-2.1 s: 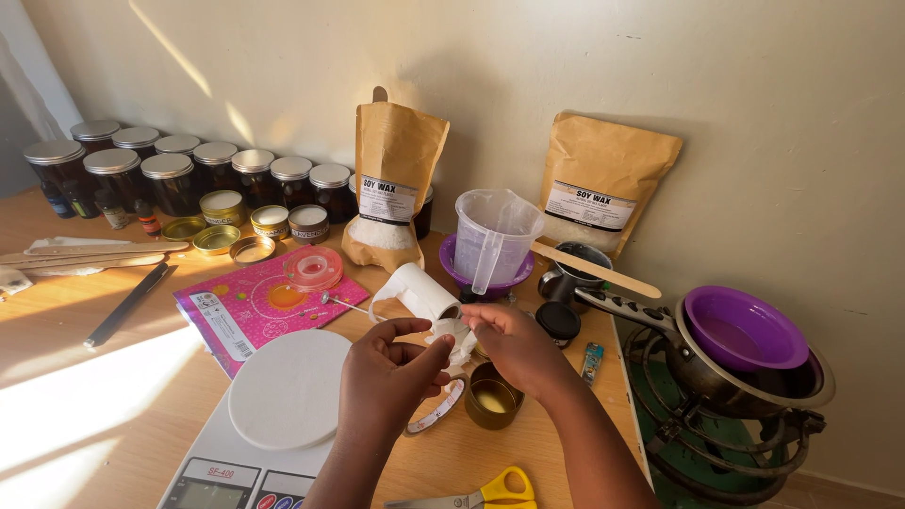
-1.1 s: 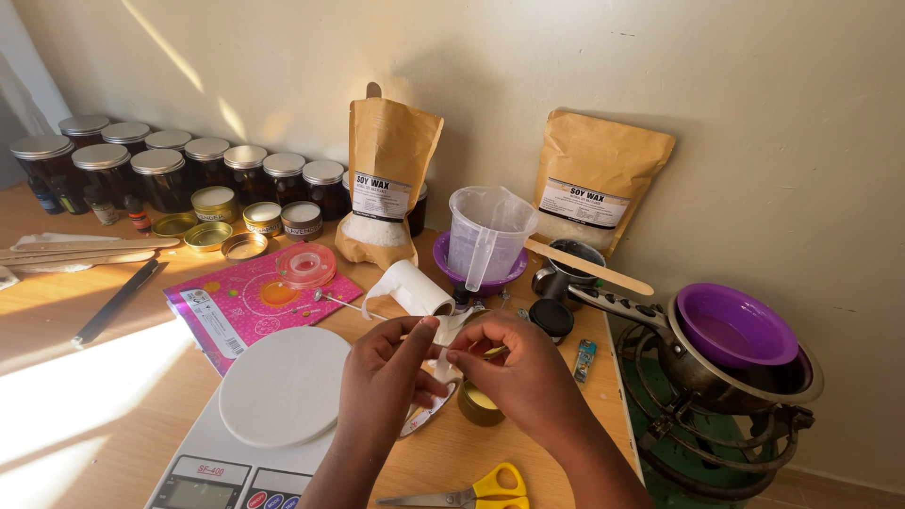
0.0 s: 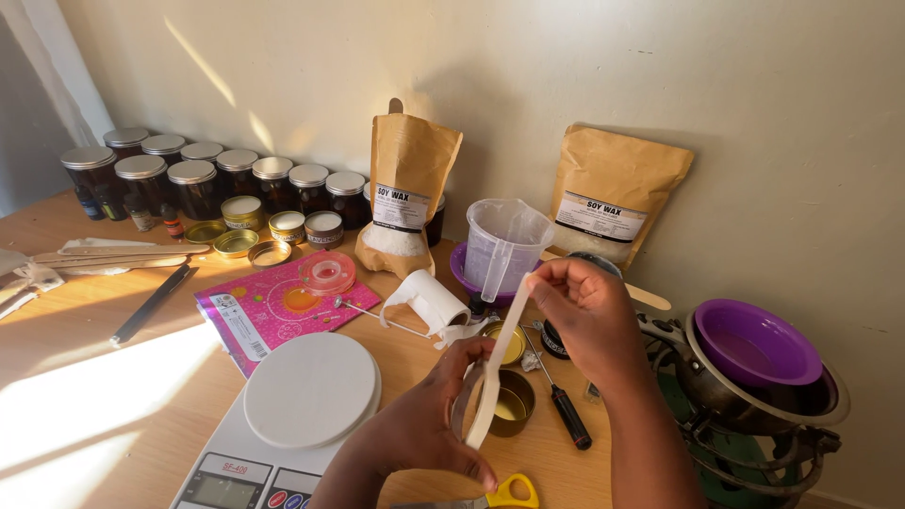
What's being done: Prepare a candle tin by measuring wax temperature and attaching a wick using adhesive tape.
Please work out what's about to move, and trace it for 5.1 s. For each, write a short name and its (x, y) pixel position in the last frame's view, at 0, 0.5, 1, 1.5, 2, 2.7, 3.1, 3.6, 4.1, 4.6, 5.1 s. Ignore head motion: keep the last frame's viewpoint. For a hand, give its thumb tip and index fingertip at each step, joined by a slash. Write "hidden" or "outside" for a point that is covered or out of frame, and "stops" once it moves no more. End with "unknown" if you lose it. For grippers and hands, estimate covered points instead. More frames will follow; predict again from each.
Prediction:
roll of white adhesive tape: (475, 403) (455, 415) (463, 438) (451, 436) (459, 436) (445, 425) (442, 428) (446, 423) stops
yellow-handled scissors: (486, 499) (486, 499) (486, 499) (486, 499) (486, 499) (497, 500) (543, 508) (559, 382) (563, 405) (555, 389) (497, 391)
left hand: (497, 487)/(495, 350) (509, 409)/(493, 386) (510, 395)/(504, 374) (474, 349)/(482, 345) (476, 352)/(482, 353) (448, 326)/(457, 324) (439, 323)/(446, 321) (433, 317)/(437, 310) stops
right hand: (530, 282)/(529, 281) (503, 303)/(503, 313) (502, 319)/(502, 325) (482, 352)/(489, 356) (481, 367)/(495, 357) outside/(495, 491) outside/(544, 496) (575, 444)/(572, 371) (601, 474)/(565, 393) (580, 474)/(563, 371) (543, 444)/(503, 371)

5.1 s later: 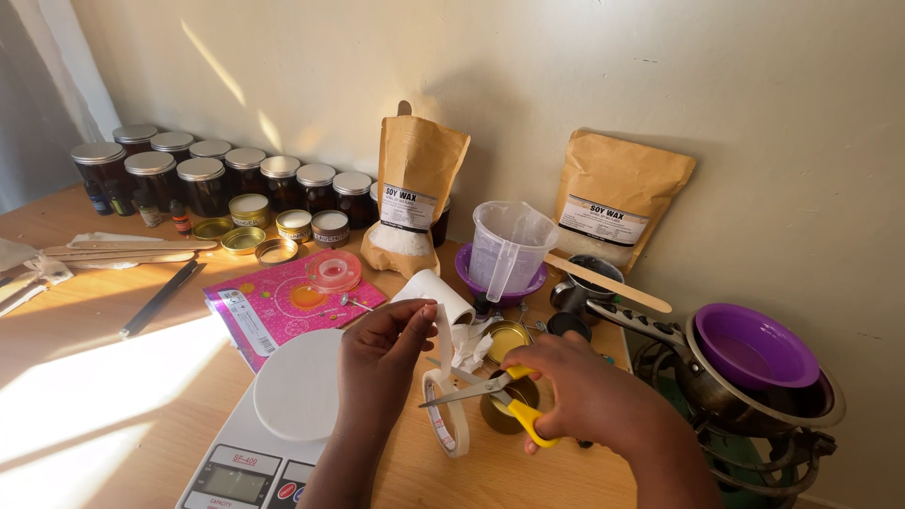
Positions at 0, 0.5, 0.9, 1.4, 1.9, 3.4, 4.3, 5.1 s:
roll of white adhesive tape: (445, 413) (440, 415) (422, 403) (404, 378) stops
yellow-handled scissors: (498, 387) (484, 384) (478, 381) (475, 376) (502, 401) (465, 460) stops
strip of white adhesive tape: hidden hidden hidden (424, 325) (326, 289) (508, 371) (515, 385) (500, 383)
left hand: (431, 312)/(436, 307) (434, 314)/(435, 308) (437, 319)/(438, 312) (414, 308)/(416, 302) (297, 291)/(309, 286) (503, 381)/(509, 365) (527, 427)/(489, 347) (523, 437)/(473, 352)
right hand: (542, 440)/(503, 369) (525, 418)/(485, 368) (505, 427)/(480, 383) (504, 403)/(495, 397) (515, 446)/(527, 401) (517, 368)/(513, 348) (527, 363)/(519, 368) (510, 376)/(501, 372)

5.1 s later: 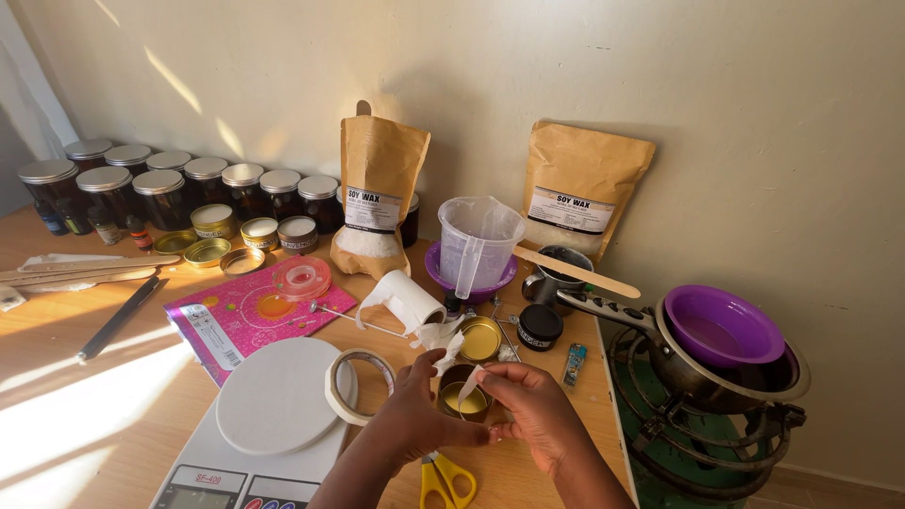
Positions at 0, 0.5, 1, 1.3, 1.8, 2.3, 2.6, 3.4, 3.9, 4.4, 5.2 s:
empty gold candle tin: (465, 394) (466, 385) (468, 412) (455, 414) (455, 414) (455, 414) (455, 414) (455, 414) (454, 428) (472, 416) (475, 413)
strip of white adhesive tape: (471, 382) (477, 373) (472, 374) (465, 367) (473, 365) (473, 371) (458, 355) (445, 338) (458, 306) (478, 319) (469, 336)
left hand: (492, 436)/(443, 353) (493, 422)/(448, 369) (450, 352)/(439, 366) (433, 345)/(435, 367) (449, 344)/(430, 372) (462, 350)/(465, 387) (442, 337)/(451, 366) (425, 332)/(423, 361) (446, 453)/(454, 414) (460, 385)/(457, 393) (441, 337)/(434, 355)
right hand: (480, 375)/(472, 371) (488, 368)/(487, 365) (493, 365)/(488, 368) (491, 376)/(486, 375) (493, 355)/(488, 350) (463, 376)/(453, 364) (469, 361)/(466, 349) (460, 341)/(457, 354) (470, 302)/(468, 304) (494, 319)/(491, 316) (466, 344)/(471, 338)

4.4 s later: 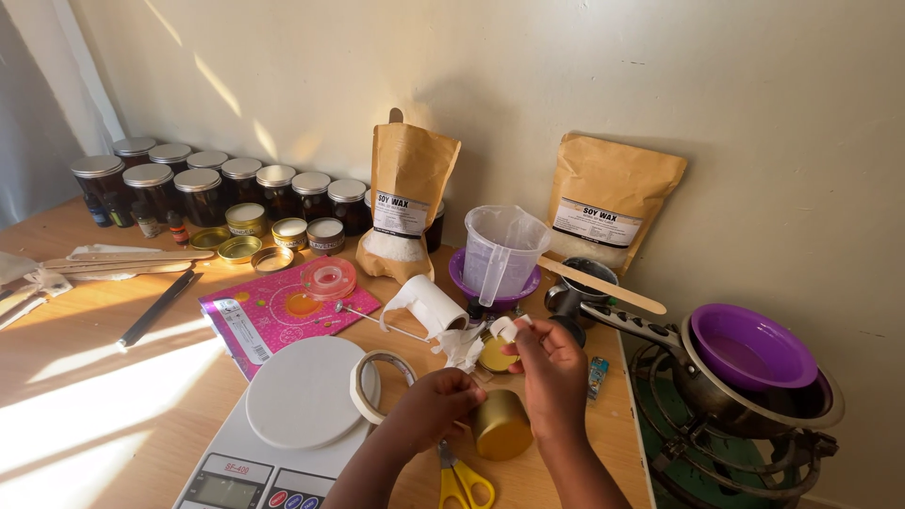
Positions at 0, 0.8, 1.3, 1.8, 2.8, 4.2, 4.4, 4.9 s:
empty gold candle tin: (501, 424) (510, 422) (510, 422) (510, 422) (510, 422) (494, 410) (500, 402) (516, 378)
strip of white adhesive tape: (503, 328) (495, 345) (472, 365) (464, 374) (514, 389) (485, 385) (493, 382) (509, 375)
left hand: (481, 393)/(479, 401) (467, 345)/(459, 362) (463, 358)/(454, 351) (460, 352)/(454, 349) (488, 400)/(480, 388) (453, 396)/(454, 400) (460, 390)/(463, 392) (475, 380)/(471, 376)
right hand: (519, 329)/(516, 326) (491, 352)/(497, 347) (479, 369)/(481, 363) (478, 374)/(478, 367) (541, 375)/(534, 376) (521, 365)/(515, 369) (529, 369)/(523, 370) (551, 364)/(543, 366)

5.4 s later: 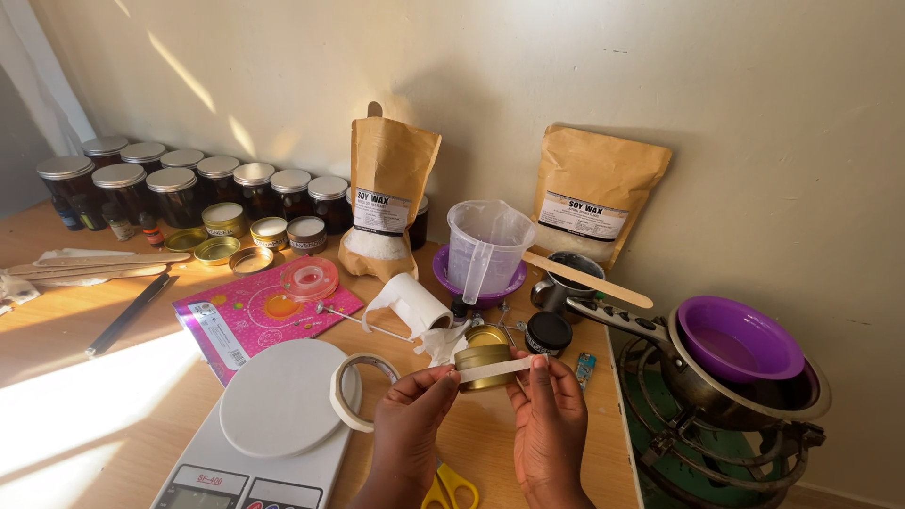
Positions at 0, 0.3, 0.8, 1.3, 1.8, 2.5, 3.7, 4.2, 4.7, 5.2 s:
left hand: (455, 376)/(450, 369) (451, 373)/(450, 369) (446, 370)/(445, 364) (448, 371)/(447, 364) (453, 374)/(449, 366) (455, 374)/(457, 368) (452, 372)/(452, 371) (456, 372)/(436, 356) (489, 390)/(490, 355) (497, 397)/(481, 351)

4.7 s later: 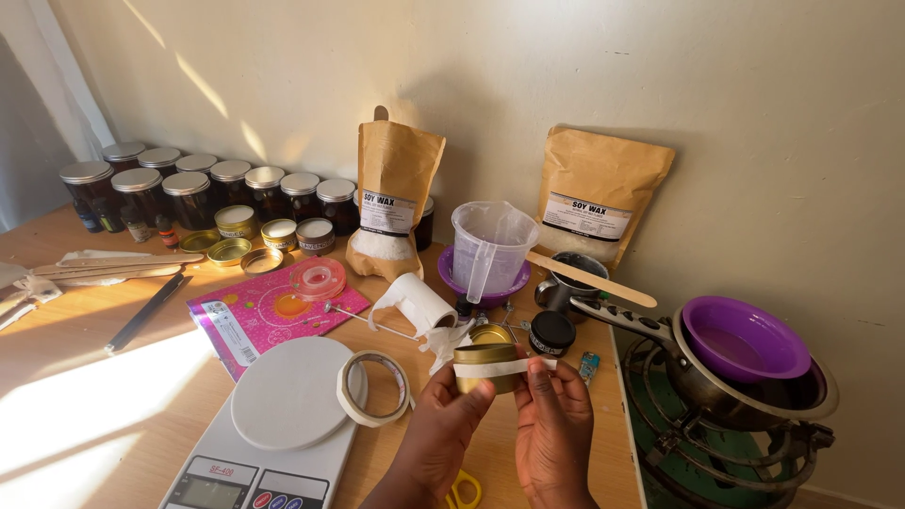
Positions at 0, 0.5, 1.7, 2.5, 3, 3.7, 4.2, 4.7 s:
strip of white adhesive tape: (498, 368) (492, 379) (493, 389) (473, 369) (489, 371) (489, 381) (504, 391) (496, 384)
left hand: (491, 384)/(492, 350) (498, 390)/(484, 347) (495, 406)/(490, 354) (487, 383)/(474, 354) (467, 370)/(478, 348) (475, 370)/(486, 357) (484, 383)/(487, 358) (475, 372)/(491, 358)
right hand: (536, 368)/(538, 361) (533, 366)/(532, 362) (535, 364)/(497, 347) (512, 373)/(502, 343) (518, 363)/(484, 345) (496, 375)/(491, 344) (531, 363)/(503, 351) (489, 383)/(486, 358)

